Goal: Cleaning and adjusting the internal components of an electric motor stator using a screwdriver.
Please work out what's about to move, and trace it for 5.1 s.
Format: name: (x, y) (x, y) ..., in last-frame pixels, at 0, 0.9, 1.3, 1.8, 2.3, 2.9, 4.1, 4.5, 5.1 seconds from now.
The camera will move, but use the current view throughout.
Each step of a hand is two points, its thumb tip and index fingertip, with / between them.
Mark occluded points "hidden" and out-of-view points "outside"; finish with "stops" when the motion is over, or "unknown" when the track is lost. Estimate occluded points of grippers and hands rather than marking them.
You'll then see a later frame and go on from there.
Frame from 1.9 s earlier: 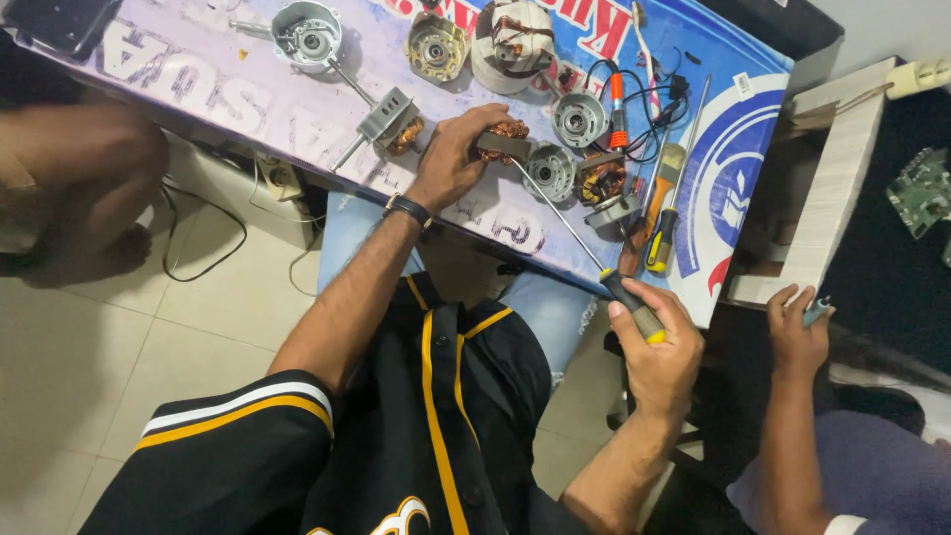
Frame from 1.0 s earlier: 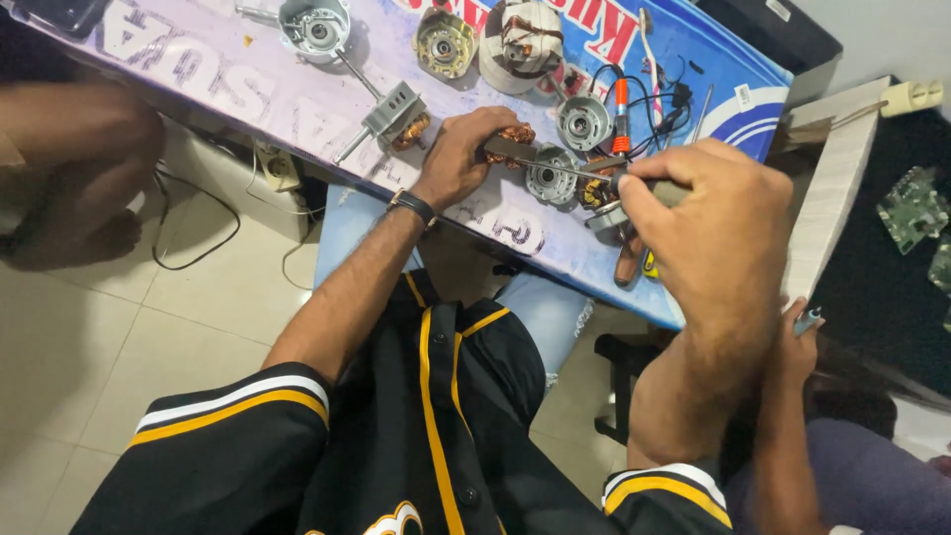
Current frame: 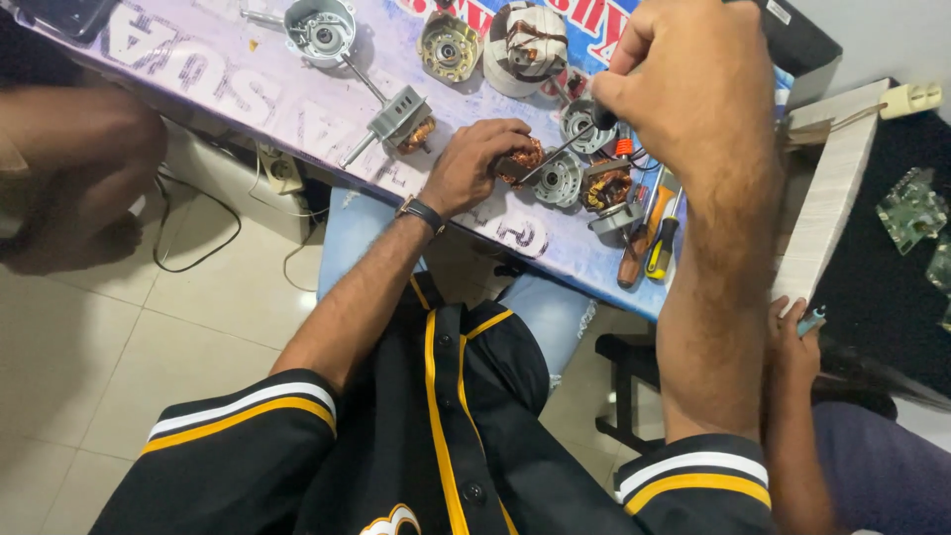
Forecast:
motor stator with copper windings: (516, 162) (513, 142) (514, 144) (515, 143) (519, 140) (518, 154) (510, 146) stops
long screwdriver with black, grey and yellow handle: (574, 140) (590, 257) (599, 255) (595, 246) (589, 187) (589, 159) (632, 230) (631, 229) (608, 236)
left hand: (496, 153)/(533, 141) (506, 156)/(515, 125) (502, 156)/(516, 126) (494, 155)/(517, 123) (485, 150)/(518, 114) (491, 149)/(531, 132) (470, 155)/(515, 98) stops
right hand: (597, 81)/(618, 83) (602, 304)/(615, 281) (616, 301)/(624, 280) (612, 292)/(617, 262) (600, 212)/(605, 191) (611, 148)/(621, 143) (668, 260)/(667, 241) (668, 253)/(666, 239) (644, 273)/(644, 259)

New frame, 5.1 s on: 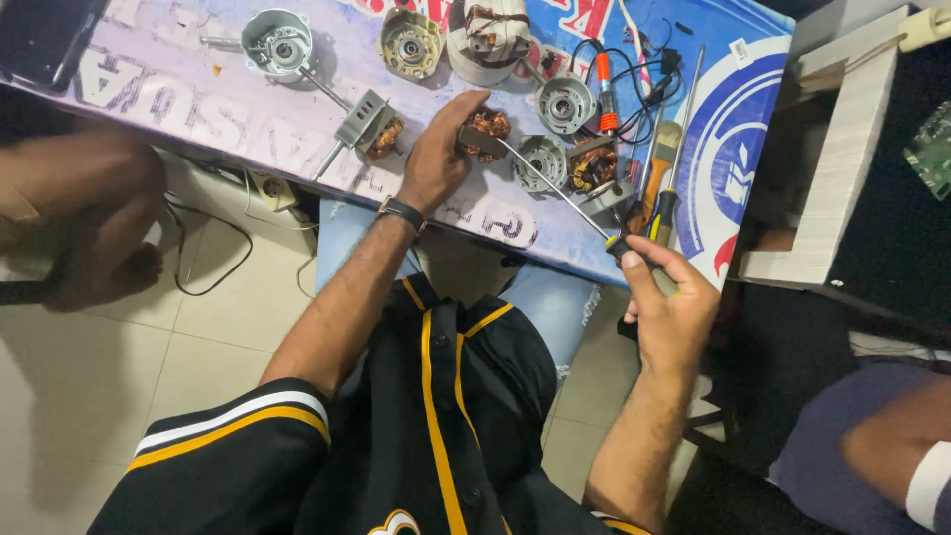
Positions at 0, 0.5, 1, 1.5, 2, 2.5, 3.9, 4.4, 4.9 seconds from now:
motor stator with copper windings: (483, 135) (479, 133) (475, 127) (470, 126) (471, 126) (470, 126) (471, 126) (473, 122) (476, 113)
long screwdriver with black, grey and yellow handle: (588, 220) (576, 227) (587, 200) (560, 222) (548, 232) (539, 234) (540, 225) (544, 218) (522, 210)
left hand: (447, 148)/(483, 92) (447, 141)/(479, 95) (463, 132)/(475, 98) (482, 130)/(475, 99) (442, 144)/(472, 95) (453, 128)/(470, 94) (459, 125)/(474, 93) (443, 148)/(473, 90) (461, 128)/(467, 82)
right hand: (628, 254)/(629, 240) (603, 272)/(613, 243) (619, 239)/(624, 209) (591, 263)/(596, 236) (583, 277)/(581, 253) (572, 283)/(569, 259) (562, 278)/(570, 248) (566, 264)/(574, 233) (534, 269)/(546, 242)

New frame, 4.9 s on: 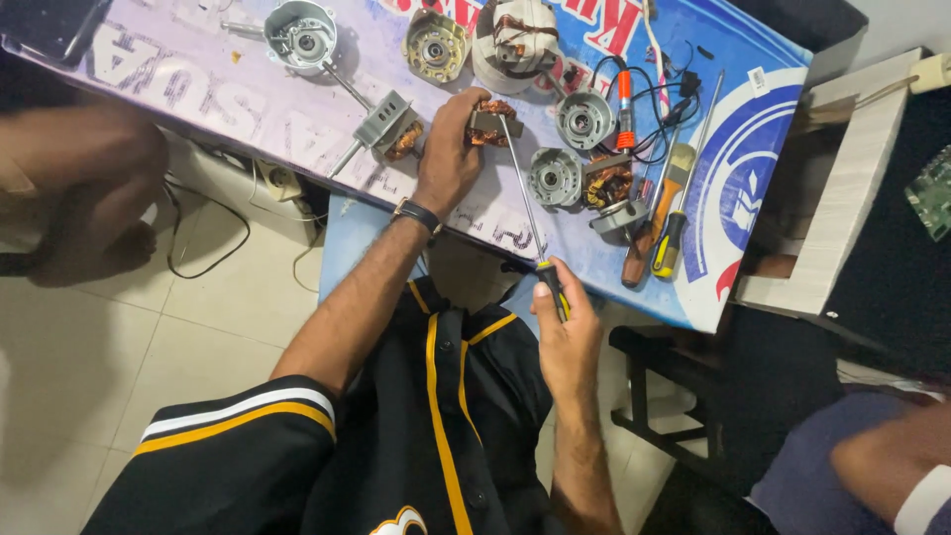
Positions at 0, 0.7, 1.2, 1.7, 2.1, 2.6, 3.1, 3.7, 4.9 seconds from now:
motor stator with copper windings: (492, 123) (497, 133) (499, 129) (497, 132) (494, 133) (493, 137) (494, 137) (500, 145) (490, 131)
long screwdriver with black, grey and yellow handle: (533, 226) (552, 233) (541, 230) (520, 239) (501, 243) (530, 242) (571, 230) (627, 158) (560, 255)
left hand: (475, 136)/(486, 92) (478, 135)/(497, 97) (519, 169)/(494, 91) (524, 160)/(497, 95) (530, 156)/(497, 99) (524, 160)/(500, 109) (521, 163)/(503, 113) (520, 173)/(511, 110) (515, 160)/(489, 87)
right hand: (541, 286)/(554, 259) (565, 292)/(573, 260) (544, 296)/(562, 258) (512, 305)/(536, 267) (473, 316)/(506, 275) (527, 312)/(544, 266) (593, 285)/(586, 241) (716, 90)/(732, 80) (574, 308)/(576, 278)

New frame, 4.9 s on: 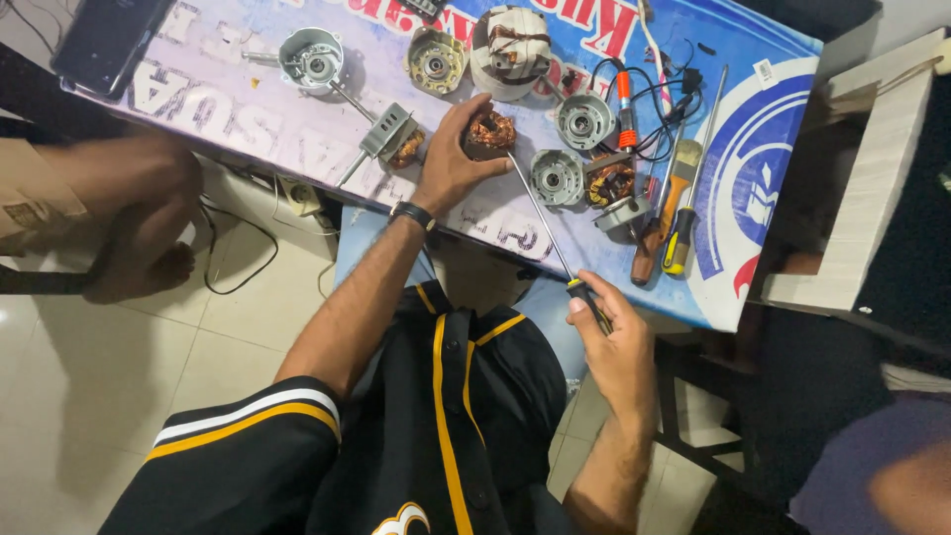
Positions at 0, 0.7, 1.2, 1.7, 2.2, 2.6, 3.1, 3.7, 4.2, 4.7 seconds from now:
motor stator with copper windings: (489, 135) (490, 136) (492, 136) (501, 142) stops
long screwdriver with black, grey and yellow handle: (559, 250) (542, 244) (515, 238) (526, 244) (559, 215) (574, 113) (534, 54) (553, 127) (570, 178) (559, 230)
left hand: (514, 162)/(487, 94) (516, 159)/(488, 96) (519, 164)/(482, 88) (528, 169)/(490, 90) (525, 174)/(500, 100) (527, 170)/(505, 115) stops
right hand: (574, 301)/(576, 273) (560, 301)/(566, 270) (516, 291)/(529, 257) (525, 295)/(539, 257) (555, 249)/(573, 210) (572, 37)/(604, 35) (592, 21)/(598, 33) (571, 37)/(579, 28) (581, 150)/(596, 114) (576, 279)/(602, 225)

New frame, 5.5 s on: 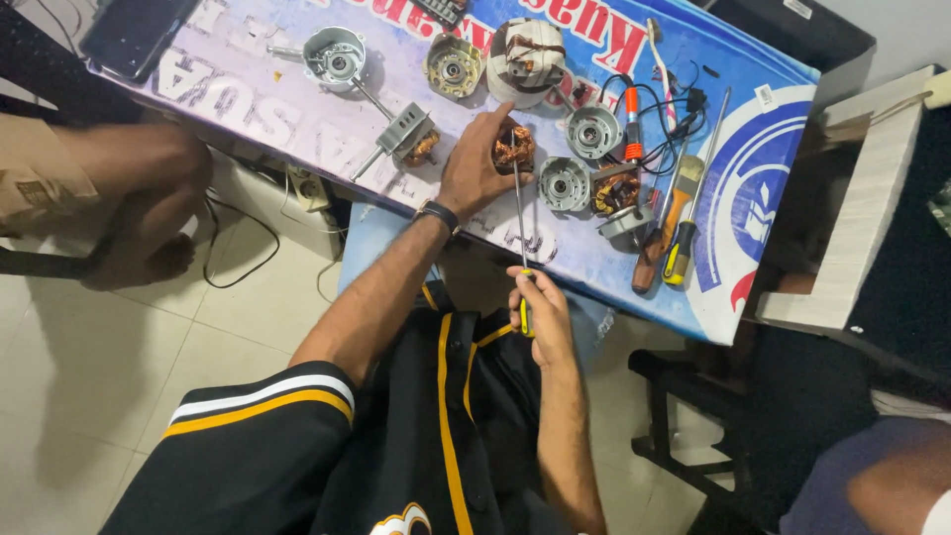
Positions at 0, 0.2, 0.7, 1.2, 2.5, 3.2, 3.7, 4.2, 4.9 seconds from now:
motor stator with copper windings: (513, 149) (514, 148) (513, 148) (513, 147) (508, 149) (488, 125) (487, 128) (487, 133) (490, 120)
long screwdriver with black, grey and yellow handle: (522, 238) (522, 222) (518, 225) (514, 218) (677, 243) (518, 234) (587, 250) (525, 252) (522, 250)
left hand: (534, 181)/(514, 106) (542, 176)/(502, 91) (536, 179)/(505, 100) (539, 171)/(513, 111) (529, 186)/(515, 122) (474, 105)/(490, 102) (464, 101)/(488, 104) (465, 104)/(502, 117) (467, 97)/(488, 95)
right hand: (521, 277)/(512, 270) (521, 257)/(504, 259) (513, 264)/(493, 255) (508, 255)/(485, 247) (592, 312)/(593, 285) (507, 291)/(505, 274) (542, 304)/(543, 280) (511, 312)/(513, 292) (517, 314)/(529, 282)

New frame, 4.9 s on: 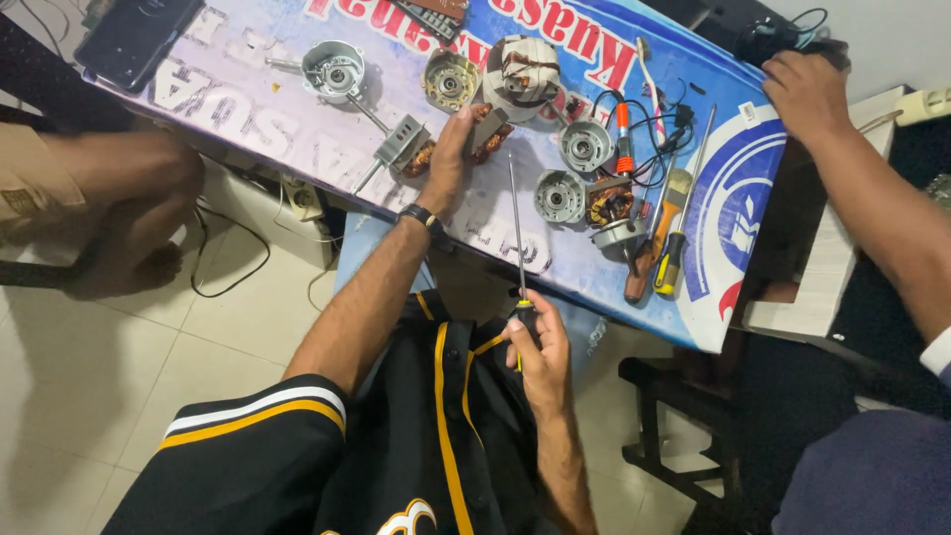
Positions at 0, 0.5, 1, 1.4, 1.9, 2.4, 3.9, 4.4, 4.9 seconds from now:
motor stator with copper windings: (489, 132) (490, 132) (492, 130) (499, 130) (495, 131) (497, 130) (495, 116) stops
long screwdriver with black, grey and yellow handle: (520, 259) (509, 255) (513, 251) (516, 254) (530, 253) (521, 240) (503, 251) (494, 243) (476, 240)
left hand: (467, 110)/(487, 108) (474, 119)/(483, 104) (478, 122)/(485, 105) (486, 132)/(481, 105) (503, 155)/(480, 109) (507, 154)/(481, 109) (487, 120)/(487, 120) stops
right hand: (516, 322)/(527, 290) (508, 315)/(517, 286) (511, 308)/(518, 281) (508, 304)/(515, 279) (529, 302)/(536, 275) (510, 296)/(512, 268) (491, 302)/(495, 270) (473, 288)/(474, 260) (448, 273)/(442, 261)

